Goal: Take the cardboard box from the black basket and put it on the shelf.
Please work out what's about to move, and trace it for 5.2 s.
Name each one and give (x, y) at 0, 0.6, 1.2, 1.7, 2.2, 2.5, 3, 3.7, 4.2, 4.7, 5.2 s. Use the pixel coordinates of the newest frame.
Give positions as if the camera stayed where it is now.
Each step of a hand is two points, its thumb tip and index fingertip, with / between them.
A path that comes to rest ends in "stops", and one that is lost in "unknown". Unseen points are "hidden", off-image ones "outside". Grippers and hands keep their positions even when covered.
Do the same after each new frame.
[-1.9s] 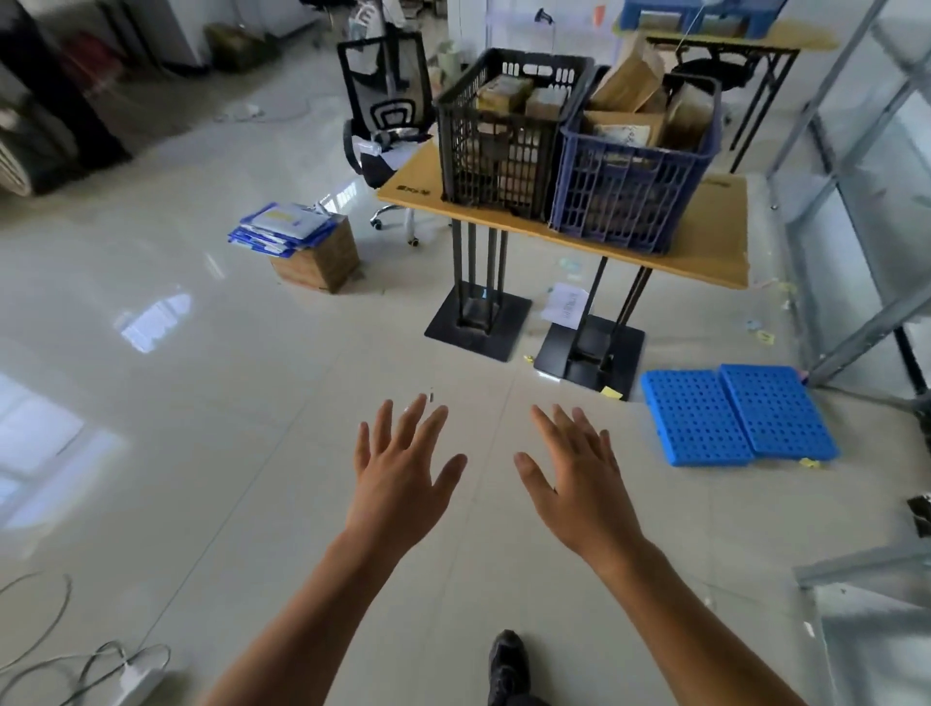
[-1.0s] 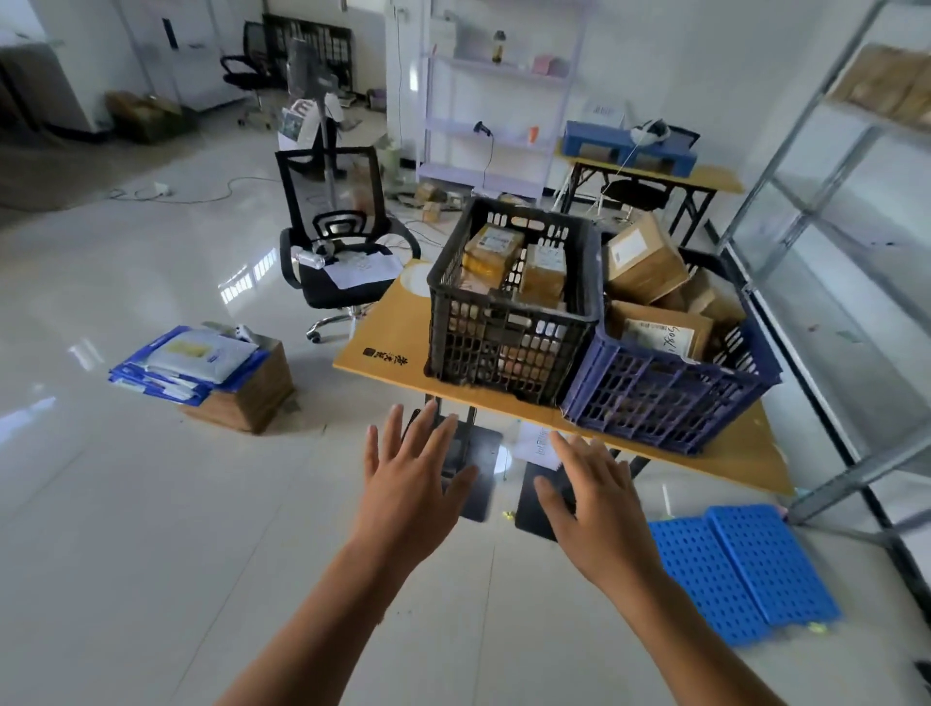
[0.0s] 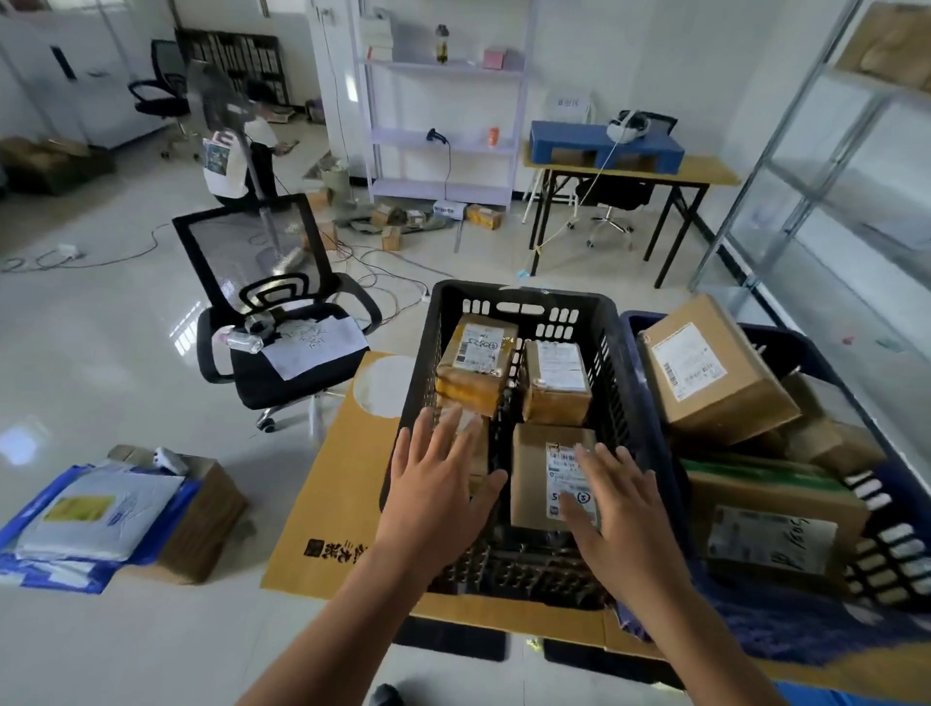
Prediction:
cardboard box with yellow tape: (476, 361) (476, 361) (491, 363) (499, 343) (496, 362) (565, 466) outside hidden hidden hidden hidden
left hand: (501, 468)/(477, 409) (505, 372)/(483, 337) (497, 372)/(489, 350) (498, 356)/(469, 341) (484, 394)/(464, 352) (511, 448)/(511, 406) outside unknown
right hand: (567, 492)/(579, 441) (560, 392)/(573, 359) (519, 378)/(526, 359) (525, 373)/(537, 341) (495, 423)/(555, 377) (591, 539)/(651, 482) outside unknown

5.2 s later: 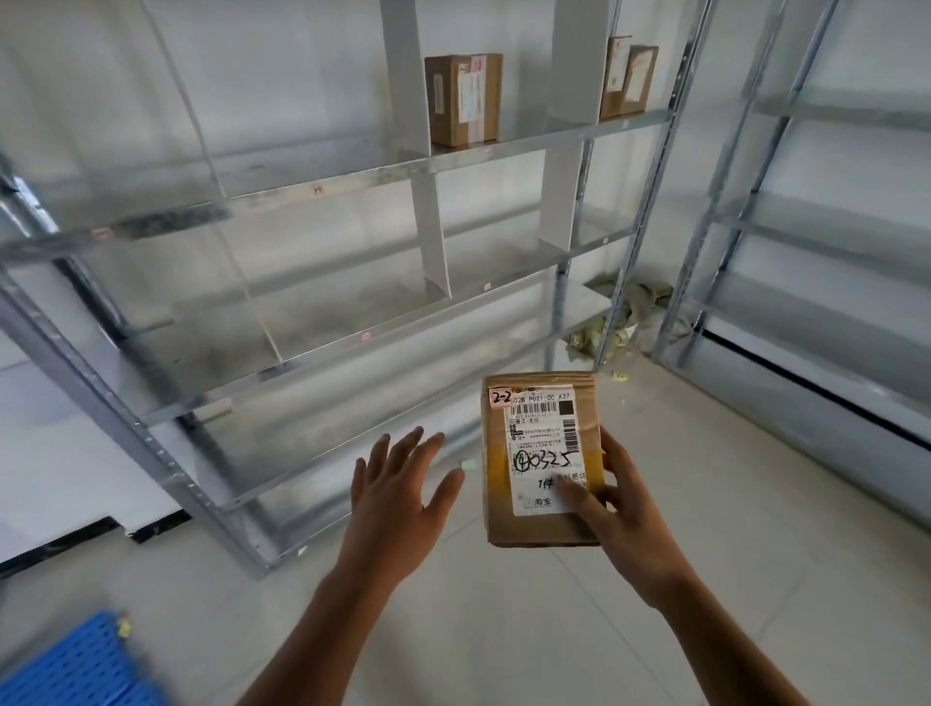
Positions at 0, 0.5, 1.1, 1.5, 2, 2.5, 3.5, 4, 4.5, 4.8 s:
cardboard box with yellow tape: (543, 459) (483, 353) (385, 262) (360, 244) (312, 255) (307, 266) (316, 288) hidden hidden hidden
left hand: (453, 471)/(438, 432) (431, 386)/(411, 371) (382, 305)/(369, 299) (361, 300)/(340, 288) (324, 311)/(293, 298) (319, 321)/(297, 315) (337, 494)/(301, 522) outside unknown
right hand: (560, 480)/(587, 425) (498, 387)/(509, 356) (414, 315)/(421, 296) (378, 294)/(380, 277) (337, 304)/(336, 284) (340, 312)/(337, 287) (335, 460)/(301, 461) outside unknown

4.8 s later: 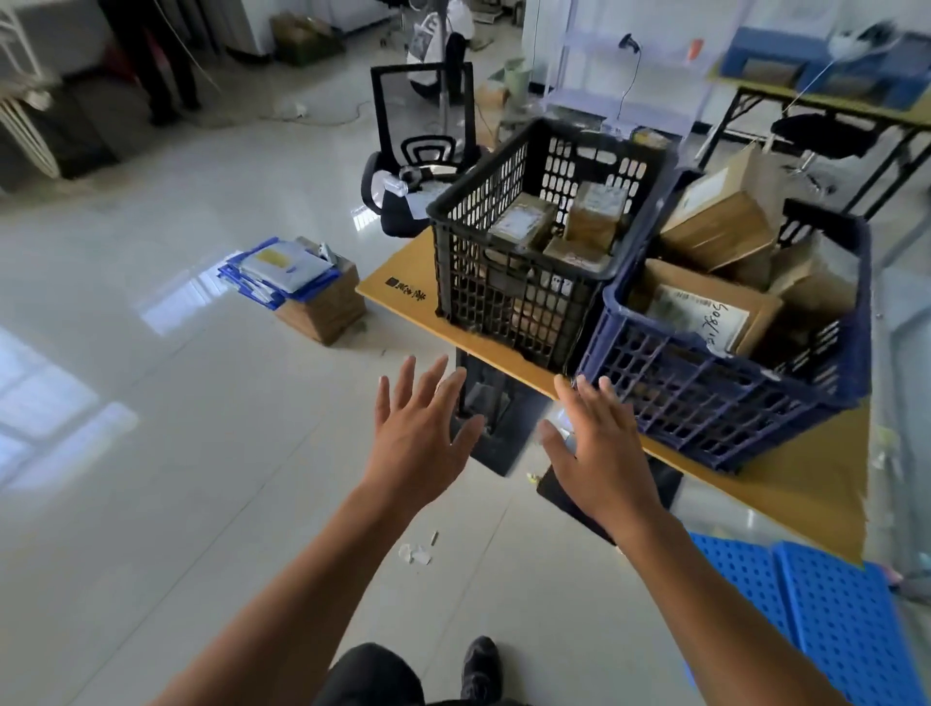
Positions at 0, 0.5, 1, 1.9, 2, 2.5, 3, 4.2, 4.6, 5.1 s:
small cardboard box with white label: (595, 214) (595, 214) (595, 214) (597, 201) (592, 190) (522, 139) (496, 166) outside outside hidden
left hand: (479, 412)/(460, 364) (490, 245)/(482, 216) (553, 203)/(548, 184) (594, 203)/(577, 199) (588, 192)/(572, 189) (514, 157)/(523, 143) (510, 128)/(538, 131) outside outside unknown
right hand: (544, 420)/(562, 375) (531, 246)/(552, 216) (579, 229)/(606, 215) (594, 216)/(623, 200) (595, 211)/(627, 197) (513, 165)/(543, 151) (517, 192)/(530, 170) outside outside unknown

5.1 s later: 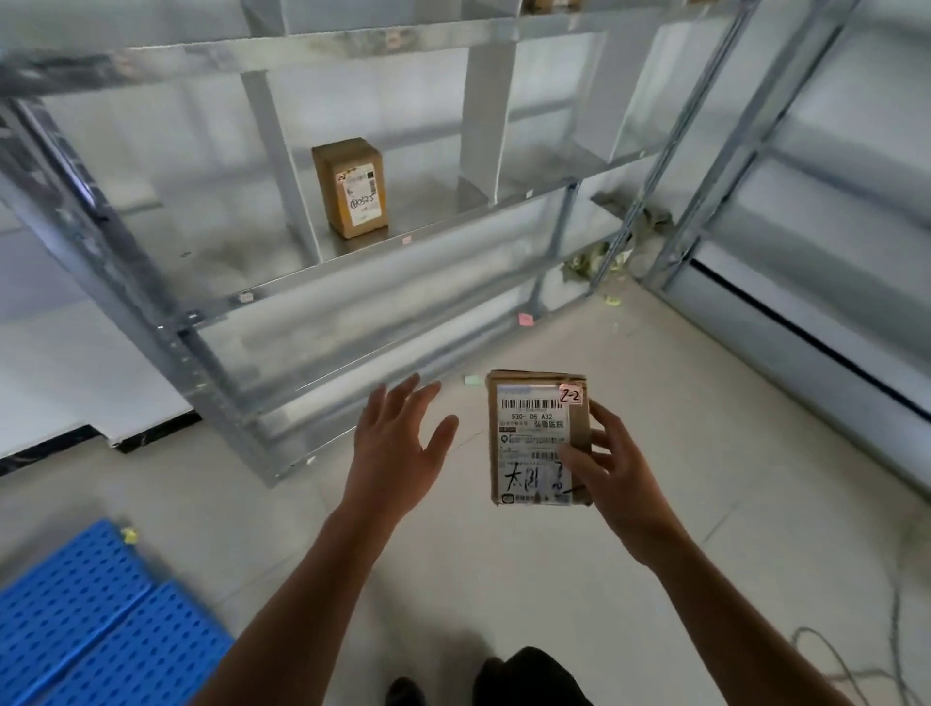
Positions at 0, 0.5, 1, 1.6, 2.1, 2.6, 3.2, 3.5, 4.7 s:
small cardboard box with white label: (538, 438) (522, 319) (478, 226) (424, 176) (404, 174) (393, 176) (401, 184) stops
left hand: (451, 416)/(433, 381) (468, 294)/(449, 274) (416, 193)/(393, 178) (384, 149)/(361, 132) (385, 162)/(356, 142) (387, 178)/(355, 146) (361, 245)/(318, 240) (288, 443)/(226, 469) unknown
right hand: (561, 450)/(577, 403) (544, 312)/(553, 283) (492, 217)/(496, 198) (431, 176)/(432, 135) (414, 180)/(414, 142) (398, 170)/(389, 152) (372, 221)/(342, 214) (303, 404)/(256, 403) unknown

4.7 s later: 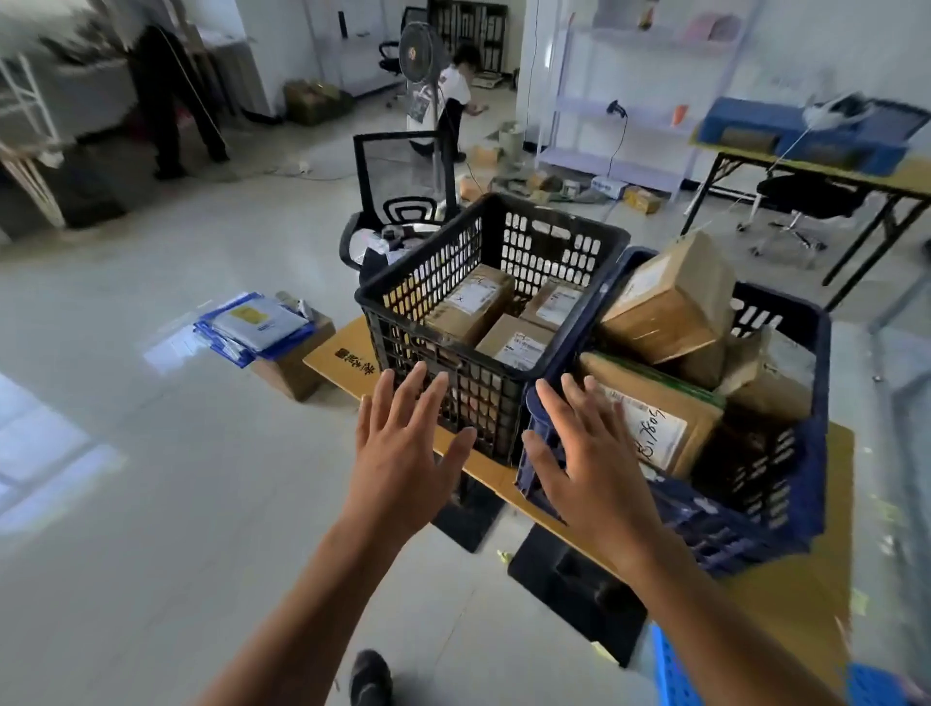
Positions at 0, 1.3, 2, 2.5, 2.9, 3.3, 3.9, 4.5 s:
long cardboard box marked X: (468, 303) (468, 303) (486, 310) (496, 270) (499, 213) (486, 233) outside hidden
left hand: (471, 425)/(442, 368) (481, 316)/(473, 292) (486, 318)/(468, 305) (487, 282)/(473, 257) (474, 230)/(477, 195) (447, 218)/(484, 219) (421, 566)/(536, 554) unknown
right hand: (535, 429)/(544, 374) (489, 318)/(510, 313) (491, 330)/(514, 321) (501, 275)/(527, 280) (492, 229)/(529, 210) (460, 254)/(523, 247) outside unknown

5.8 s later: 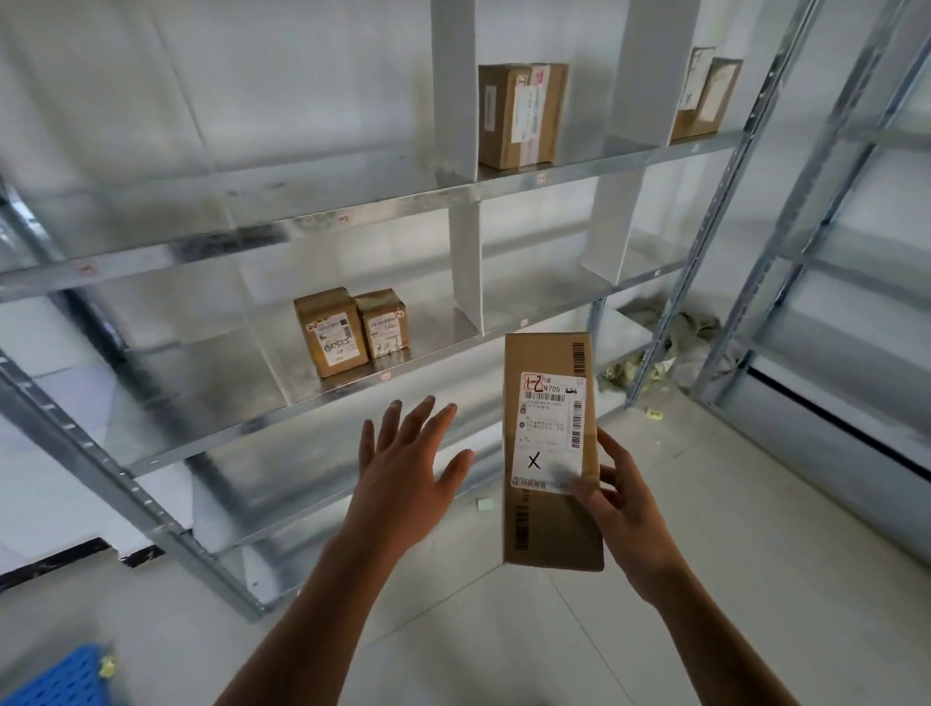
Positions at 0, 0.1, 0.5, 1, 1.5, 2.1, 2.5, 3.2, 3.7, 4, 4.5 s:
long cardboard box marked X: (550, 448) (584, 437) (652, 399) (576, 314) (425, 191) (290, 109) (280, 128) (276, 125) (276, 125) hidden hidden
left hand: (468, 452)/(451, 402) (513, 433)/(494, 390) (595, 394)/(575, 358) (546, 319)/(520, 293) (395, 206)/(373, 190) (317, 156)/(275, 106) (310, 169)/(272, 125) (298, 175)/(252, 138) (273, 341)/(227, 334) (235, 535)/(174, 573) outside
right hand: (571, 481)/(589, 430) (608, 462)/(622, 417) (679, 416)/(687, 383) (599, 320)/(604, 295) (447, 204)/(451, 171) (313, 138)/(326, 84) (301, 149)/(308, 97) (338, 182)/(340, 156) (294, 326)/(265, 310) (245, 498)/(192, 492) outside

